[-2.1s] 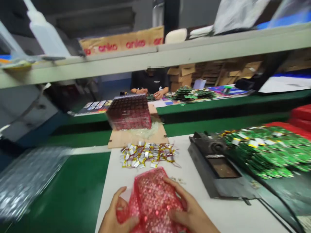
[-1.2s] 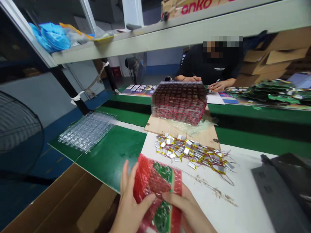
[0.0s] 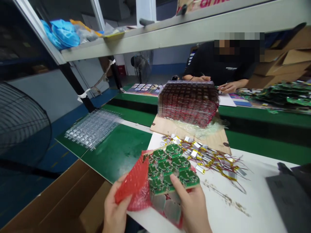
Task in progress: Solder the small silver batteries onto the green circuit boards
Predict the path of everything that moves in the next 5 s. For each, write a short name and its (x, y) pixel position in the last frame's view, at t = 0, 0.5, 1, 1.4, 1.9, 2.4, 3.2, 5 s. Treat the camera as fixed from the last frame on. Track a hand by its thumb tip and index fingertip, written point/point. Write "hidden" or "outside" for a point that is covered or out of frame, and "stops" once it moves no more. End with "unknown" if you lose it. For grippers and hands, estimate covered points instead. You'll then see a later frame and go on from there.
red bubble wrap: (136, 184) (138, 173) (124, 171) (116, 186) (110, 174) (102, 168) (123, 152) (97, 171)
green circuit board panel: (170, 170) (168, 165) (159, 175) (132, 163) (117, 162) (128, 152) hidden hidden
green circuit board panel: hidden hidden hidden hidden (77, 186) (63, 183) (71, 173) (122, 149)
left hand: (126, 182)/(122, 180) (134, 183)/(125, 171) (117, 165)/(118, 162) (117, 167)/(135, 161) (97, 166)/(112, 156) (94, 164)/(102, 163) (87, 164)/(89, 150) (100, 172)/(99, 178)
right hand: (171, 173)/(173, 165) (163, 169)/(166, 161) (165, 166)/(162, 159) (138, 152)/(140, 144) (105, 184)/(113, 157) (131, 143)/(131, 139) (124, 146)/(124, 142) (130, 141)/(132, 132)

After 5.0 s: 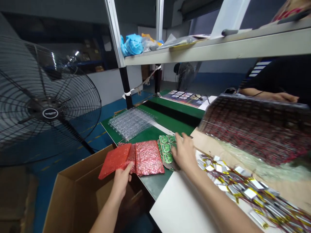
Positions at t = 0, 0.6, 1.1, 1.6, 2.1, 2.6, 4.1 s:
red bubble wrap: (132, 160) (123, 158) (120, 175) (124, 175) (128, 166) (126, 166) (137, 178)
green circuit board panel: hidden (152, 152) (140, 168) (143, 169) (169, 147) (171, 148) (160, 155)
green circuit board panel: hidden hidden hidden hidden (158, 154) (156, 158) (145, 157)
left hand: (134, 162)/(132, 166) (122, 151)/(126, 142) (142, 173)/(146, 166) (140, 167)/(143, 160) (153, 152)/(148, 147) (151, 160)/(147, 155) (139, 163)/(144, 162)
right hand: (166, 144)/(169, 136) (161, 152)/(164, 144) (151, 168)/(150, 158) (145, 176)/(143, 159) (171, 146)/(171, 140) (173, 149)/(173, 140) (169, 148)/(170, 139)

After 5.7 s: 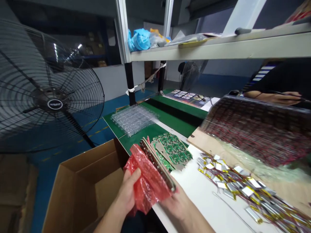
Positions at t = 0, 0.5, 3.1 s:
red bubble wrap: (145, 180) (131, 181) (107, 196)
green circuit board panel: (158, 164) (152, 173) (204, 174)
left hand: (139, 168)/(139, 164) (131, 172)/(127, 164) (111, 159)/(110, 157)
right hand: (152, 169)/(146, 165) (153, 177)/(154, 165) (207, 169)/(207, 159)

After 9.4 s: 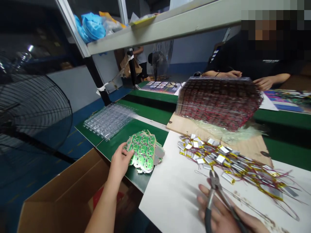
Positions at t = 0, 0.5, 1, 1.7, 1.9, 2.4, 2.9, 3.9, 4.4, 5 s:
green circuit board panel: (142, 150) (149, 173) (81, 192) outside (76, 225) (94, 207) (90, 213) (94, 226) (91, 231) outside
black-handled cutting pliers: (186, 190) (181, 181) (135, 187) outside outside (129, 230) (124, 230) (122, 225) outside outside
left hand: (133, 150)/(128, 144) (132, 168)/(130, 162) (78, 194)/(82, 188) outside (73, 225)/(75, 216) (90, 208)/(89, 195) (88, 213)/(89, 204) (93, 226)/(94, 213) (89, 231)/(91, 216) outside/(93, 222)

